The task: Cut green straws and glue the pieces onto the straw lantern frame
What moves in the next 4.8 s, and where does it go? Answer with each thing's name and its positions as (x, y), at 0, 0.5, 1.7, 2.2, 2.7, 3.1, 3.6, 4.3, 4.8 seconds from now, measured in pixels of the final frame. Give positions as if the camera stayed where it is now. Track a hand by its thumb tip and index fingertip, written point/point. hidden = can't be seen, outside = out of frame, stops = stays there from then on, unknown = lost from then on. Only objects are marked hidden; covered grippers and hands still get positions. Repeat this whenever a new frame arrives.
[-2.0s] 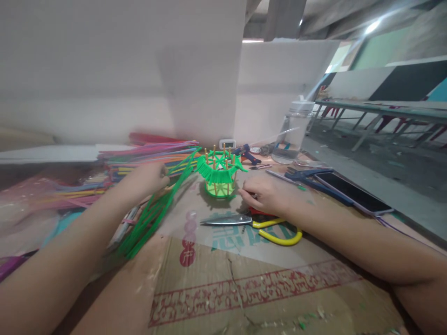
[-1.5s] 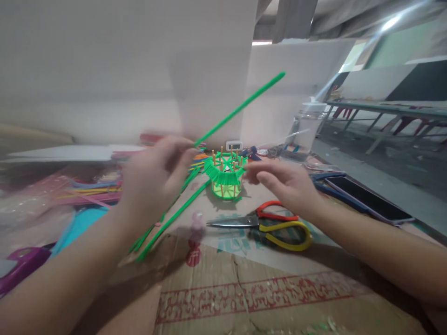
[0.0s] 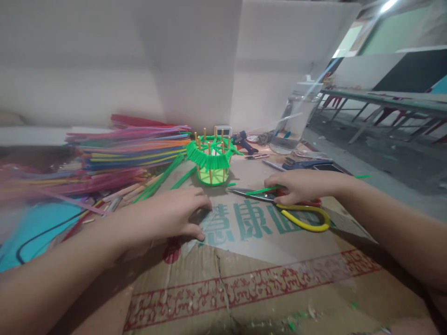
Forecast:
long green straw: (269, 190) (266, 184) (242, 185) (241, 188) (250, 189) stops
red and yellow handled scissors: (278, 200) (249, 204) stops
left hand: (205, 237)/(206, 220) (201, 225)/(193, 219) (224, 197)/(225, 198) (221, 191)/(222, 205) (222, 192)/(223, 204) (226, 199)/(228, 195) (223, 190)/(224, 203) (223, 190)/(222, 203) (227, 199)/(226, 197)
right hand: (279, 200)/(275, 197) (258, 195)/(260, 196) (246, 187)/(235, 184) (244, 190)/(234, 188) (238, 193)/(236, 192) (239, 190)/(237, 193) (236, 192)/(236, 195) (238, 192)/(238, 194) (240, 193)/(239, 194)

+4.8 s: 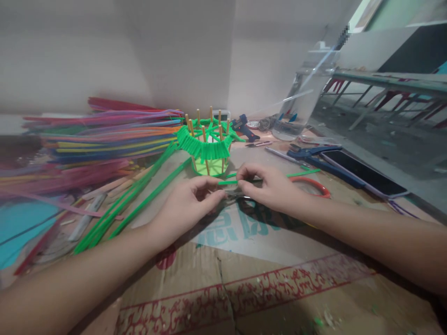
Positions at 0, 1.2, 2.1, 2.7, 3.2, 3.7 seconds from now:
long green straw: (251, 180) (251, 181) (257, 176) (281, 173) (287, 177) (293, 180)
left hand: (228, 193)/(227, 190) (221, 180)/(225, 198) (222, 182)/(226, 180) (224, 196)/(233, 186) (231, 202)/(240, 195) (227, 191)/(227, 194)
right hand: (242, 185)/(241, 187) (242, 186)/(241, 188) (245, 180)/(243, 182) (238, 190)/(236, 191) (239, 189)/(239, 191) (233, 187)/(233, 190)

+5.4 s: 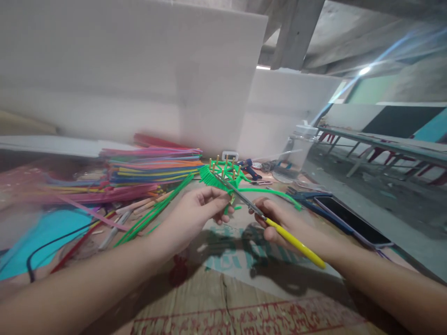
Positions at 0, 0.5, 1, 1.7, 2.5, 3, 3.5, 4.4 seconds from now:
long green straw: (264, 191) (266, 191) (254, 192) (248, 208) (253, 206) stops
red and yellow handled scissors: hidden (262, 221) (266, 225) (256, 224) (258, 232) stops
blue hot glue gun: (247, 167) (247, 167) (247, 167) (247, 167) (254, 164) (259, 163) (282, 171) (278, 175)
left hand: (233, 195)/(228, 204) (233, 200)/(230, 206) (236, 206)/(231, 213) (228, 222)/(228, 224) (214, 203)/(211, 204) (212, 197)/(210, 198) (209, 196)/(205, 204) (221, 220)/(216, 214)

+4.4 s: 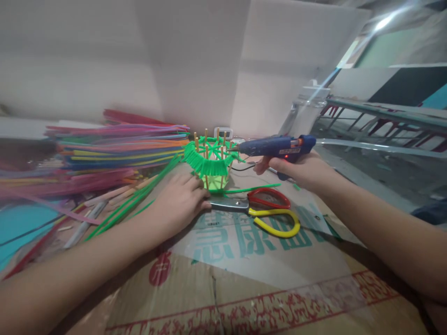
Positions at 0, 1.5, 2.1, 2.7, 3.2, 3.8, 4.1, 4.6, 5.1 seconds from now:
blue hot glue gun: (279, 148) hidden (287, 145) (281, 152) (279, 153) (279, 155) (279, 155) (278, 157) (277, 159)
left hand: (211, 206)/(207, 199) (204, 193)/(200, 185) (193, 190)/(191, 192) (203, 191)/(200, 190) (208, 189)/(208, 191) (207, 189)/(204, 194) (207, 189)/(205, 192) (206, 189)/(200, 196) (206, 188)/(200, 195)

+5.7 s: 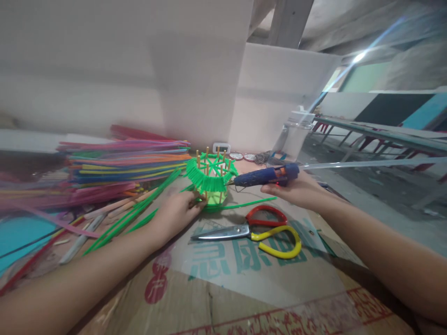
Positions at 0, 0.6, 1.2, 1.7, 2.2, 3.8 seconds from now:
blue hot glue gun: (269, 176) (268, 173) (277, 169) (258, 152) (240, 160) (242, 159)
right hand: (256, 189)/(247, 171) (254, 184)/(247, 169) (263, 182)/(265, 183) (253, 159)/(252, 161) (238, 170)/(240, 165) (232, 195)/(236, 208)

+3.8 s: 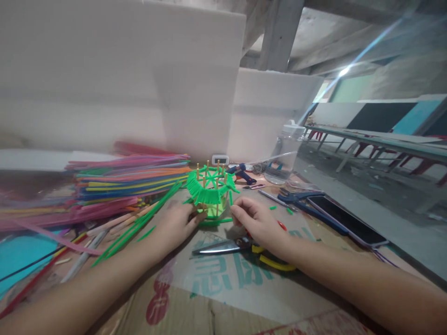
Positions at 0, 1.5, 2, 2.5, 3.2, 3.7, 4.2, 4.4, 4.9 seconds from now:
short green straw piece: (231, 198) (224, 197) (223, 193) stops
right hand: (231, 207)/(235, 219) (221, 208)/(230, 218) (245, 209)/(243, 211) (239, 199)/(231, 186) (237, 209)/(236, 200) (220, 215)/(220, 193) (219, 211)/(219, 193) (219, 211)/(219, 193) (220, 212)/(218, 190)

